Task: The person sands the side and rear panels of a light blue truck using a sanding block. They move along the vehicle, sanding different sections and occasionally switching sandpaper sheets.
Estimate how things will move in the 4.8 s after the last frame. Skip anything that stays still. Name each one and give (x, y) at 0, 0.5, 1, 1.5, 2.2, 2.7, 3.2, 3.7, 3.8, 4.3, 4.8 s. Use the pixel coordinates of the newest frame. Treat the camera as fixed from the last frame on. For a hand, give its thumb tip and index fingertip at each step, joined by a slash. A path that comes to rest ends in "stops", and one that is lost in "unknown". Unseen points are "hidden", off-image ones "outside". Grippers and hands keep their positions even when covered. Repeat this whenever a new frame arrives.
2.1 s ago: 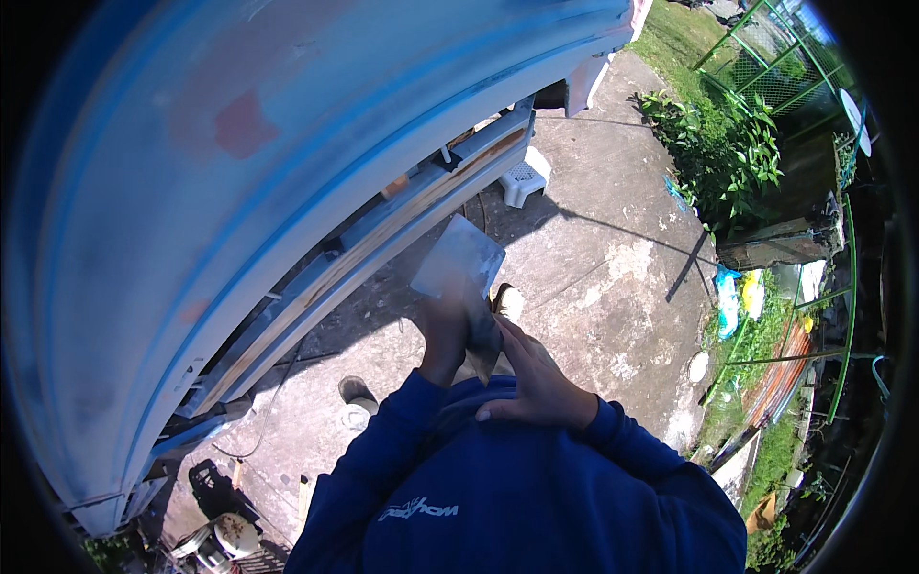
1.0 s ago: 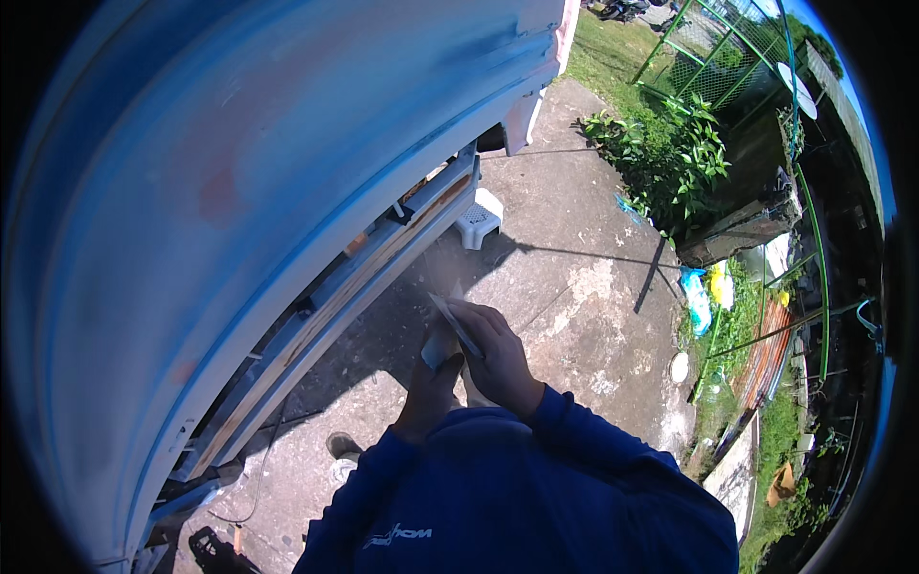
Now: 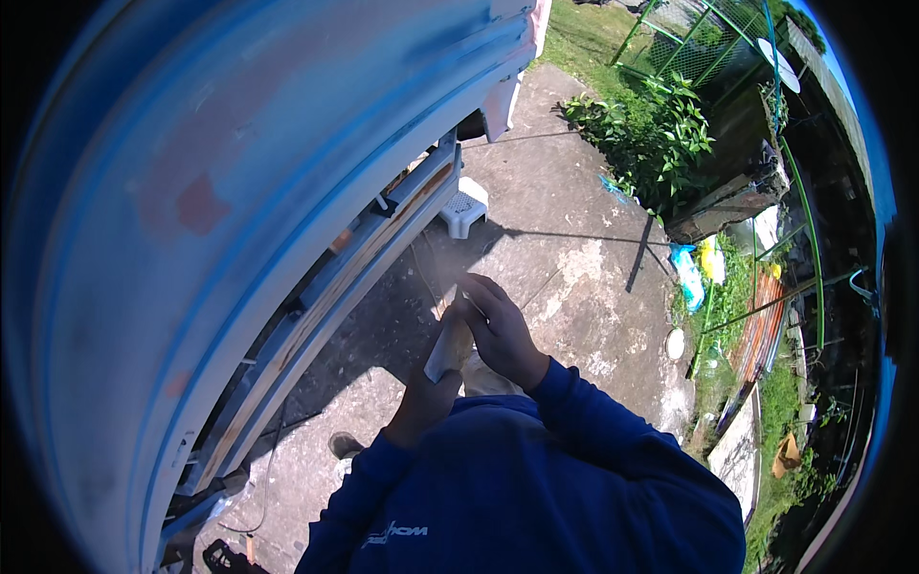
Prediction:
large metal putty spreader: (448, 344) (393, 315) (498, 302) (534, 358) (539, 349) (535, 348) (533, 333) (531, 334) (532, 333) (521, 337) (524, 335)
small dark metal putty spreader: (472, 303) (462, 342) (530, 322) (550, 372) (557, 361) (554, 362) (554, 347) (552, 344) (551, 343) (537, 348) (542, 346)
left hand: (457, 372)/(453, 336) (394, 338)/(393, 324) (463, 523)/(495, 497) (589, 470)/(604, 459) (699, 377)/(708, 377) (661, 321)/(676, 325) (657, 332)/(665, 322) (609, 339)/(625, 315) (610, 351)/(620, 316) (596, 402)/(604, 311) (559, 428)/(591, 306)
right hand: (464, 326)/(459, 285) (463, 323)/(463, 289) (535, 307)/(528, 305) (547, 362)/(544, 363) (554, 349)/(549, 352) (552, 349)/(548, 351) (551, 336)/(547, 338) (550, 332)/(544, 331) (548, 332)/(543, 332) (537, 340)/(533, 334) (538, 337)/(533, 337)

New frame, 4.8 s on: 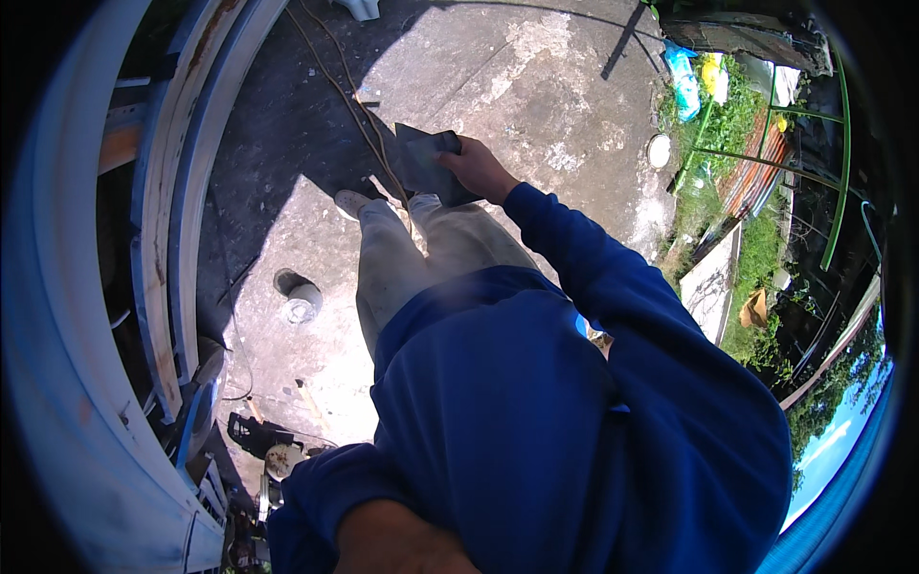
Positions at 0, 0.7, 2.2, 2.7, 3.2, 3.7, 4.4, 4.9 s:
large metal putty spreader: (415, 155) (398, 143) (402, 266) (180, 343) (189, 346) (206, 316) (218, 339) (214, 350)
small dark metal putty spreader: (445, 169) (430, 156) (407, 303) (203, 357) (211, 345) (219, 335) hidden hidden
small dark sandpaper piece: hidden hidden (165, 195) (191, 290) (198, 299) (200, 321) (210, 336) (208, 340)
right hand: (436, 157)/(433, 154) (424, 145)/(419, 139) (419, 283)/(414, 263) (221, 357)/(184, 348) (229, 360)/(190, 356) (242, 330)/(207, 322) (257, 347)/(220, 343) (251, 364)/(216, 360)

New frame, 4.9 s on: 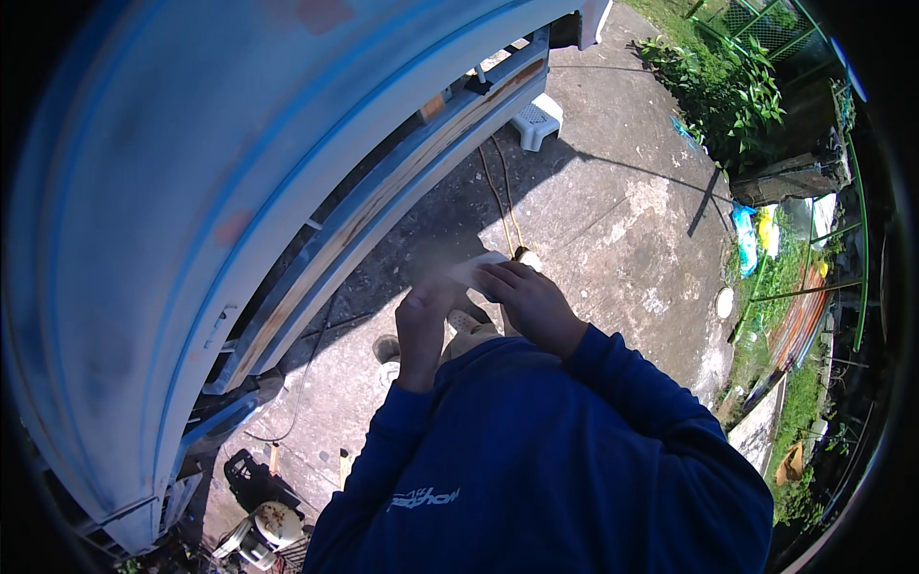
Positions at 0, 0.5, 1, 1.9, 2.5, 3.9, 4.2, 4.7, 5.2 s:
large metal putty spreader: (475, 270) (480, 262) (481, 266) (470, 294) (481, 284) (614, 237) (617, 225) (717, 209) (724, 139)
small dark metal putty spreader: hidden hidden hidden hidden hidden (630, 266) (647, 237) (735, 219) (733, 146)
small dark sandpaper piece: (439, 277) (420, 281) (429, 274) (431, 292) (450, 275) (378, 177) (378, 177) (378, 177) hidden
left hand: (449, 292)/(448, 271) (435, 287)/(431, 271) (444, 286)/(444, 272) (439, 310)/(441, 276) (458, 299)/(460, 261) (500, 247)/(498, 229) (615, 248)/(610, 252) (690, 153)/(688, 164) (735, 157)/(724, 157)
right hand: (501, 300)/(477, 277) (512, 293)/(490, 264) (510, 302)/(487, 271) (508, 329)/(482, 303) (518, 312)/(494, 286) (641, 254)/(633, 243) (658, 225)/(646, 220) (740, 206)/(730, 207) (746, 142)/(739, 137)

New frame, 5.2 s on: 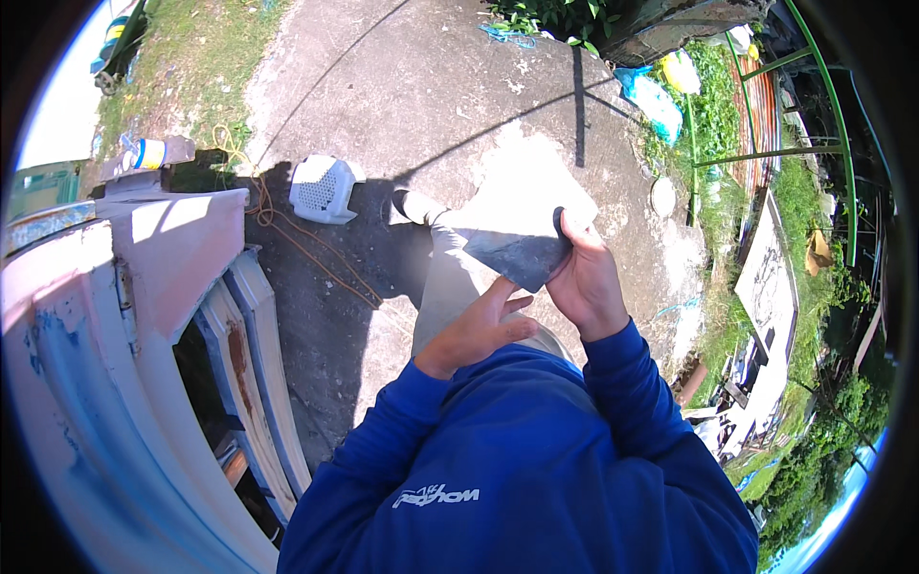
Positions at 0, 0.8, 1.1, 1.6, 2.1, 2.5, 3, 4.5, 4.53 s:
large metal putty spreader: (510, 255) outside outside outside outside outside outside outside outside
small dark metal putty spreader: (534, 258) (357, 23) outside outside outside outside outside hidden outside
left hand: (532, 320)/(529, 265) (388, 33)/(368, 9) outside outside outside outside outside outside outside
right hand: (568, 215)/(550, 197) (373, 7)/outside outside outside outside outside outside unknown

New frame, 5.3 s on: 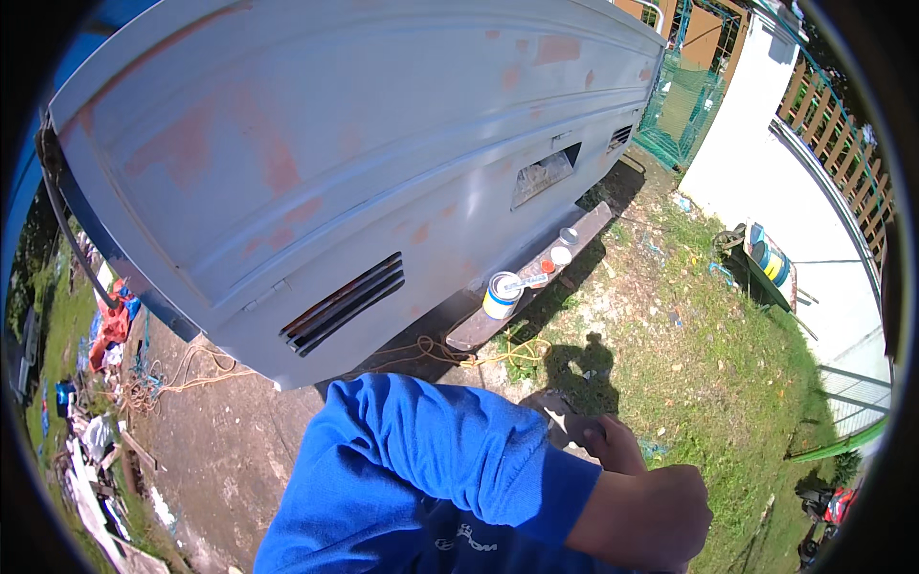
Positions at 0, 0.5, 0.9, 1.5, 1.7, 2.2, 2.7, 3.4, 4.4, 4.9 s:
large metal putty spreader: (553, 413) (507, 356) (563, 305) (584, 291) (544, 307) (516, 294) (487, 317) (446, 350) (459, 324) (456, 305)
small dark metal putty spreader: (577, 430) (546, 360) (517, 325) (491, 357) (498, 365) (537, 329) (543, 356) (484, 367) (493, 337) (488, 315)
flat metal mixing stick: (527, 281) (527, 281) (527, 281) (527, 281) (527, 281) (527, 281) (527, 281) (527, 281) (506, 291) (521, 275)
left hand: (671, 537)/(684, 521) (469, 345)/(474, 338) (495, 318)/(500, 322) (484, 359)/(484, 354) (489, 367)/(489, 361) (524, 325)/(524, 324) (540, 345)/(536, 359) (469, 369)/(467, 368) (478, 340)/(482, 338) (471, 316)/(483, 317)
right hand: (590, 433)/(590, 422) (557, 348)/(550, 341) (574, 297)/(569, 290) (599, 305)/(591, 297) (562, 313)/(557, 288) (541, 281)/(535, 279) (531, 334)/(527, 334) (553, 294)/(548, 283) (516, 286)/(512, 284) (541, 270)/(536, 270)

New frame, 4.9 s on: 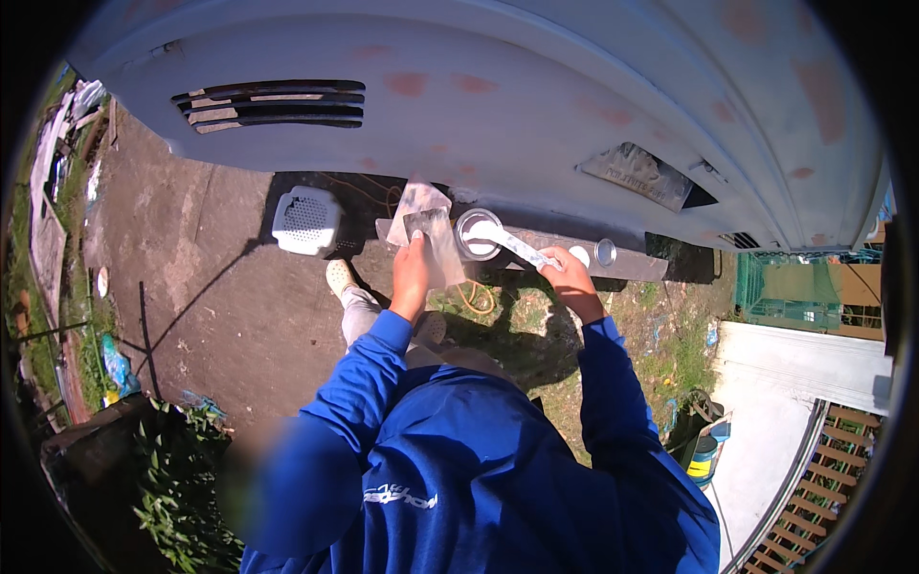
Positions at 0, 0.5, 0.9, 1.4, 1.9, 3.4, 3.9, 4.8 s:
large metal putty spreader: (416, 204) (429, 199) (417, 198) (433, 219) (386, 216) (457, 193) (453, 211) (397, 238)
small dark metal putty spreader: (435, 248) (455, 242) (452, 251) (459, 273) (417, 265) (474, 249) (472, 276) (407, 302)
flat metal mixing stick: (517, 247) (536, 243) (503, 271) (494, 285) (517, 254) (539, 272) (524, 288) (502, 256)
left hand: (416, 232)/(430, 244) (432, 227)/(449, 240) (424, 241)/(442, 230) (428, 258)/(453, 254) (390, 256)/(407, 246) (439, 230)/(468, 230) (438, 252)/(467, 247) (381, 280)/(397, 277)
right hand: (541, 266)/(538, 260) (574, 265)/(572, 249) (549, 284)/(546, 262) (573, 301)/(547, 282) (550, 260)/(549, 261) (588, 280)/(578, 279) (585, 306)/(561, 286) (507, 252)/(503, 252)

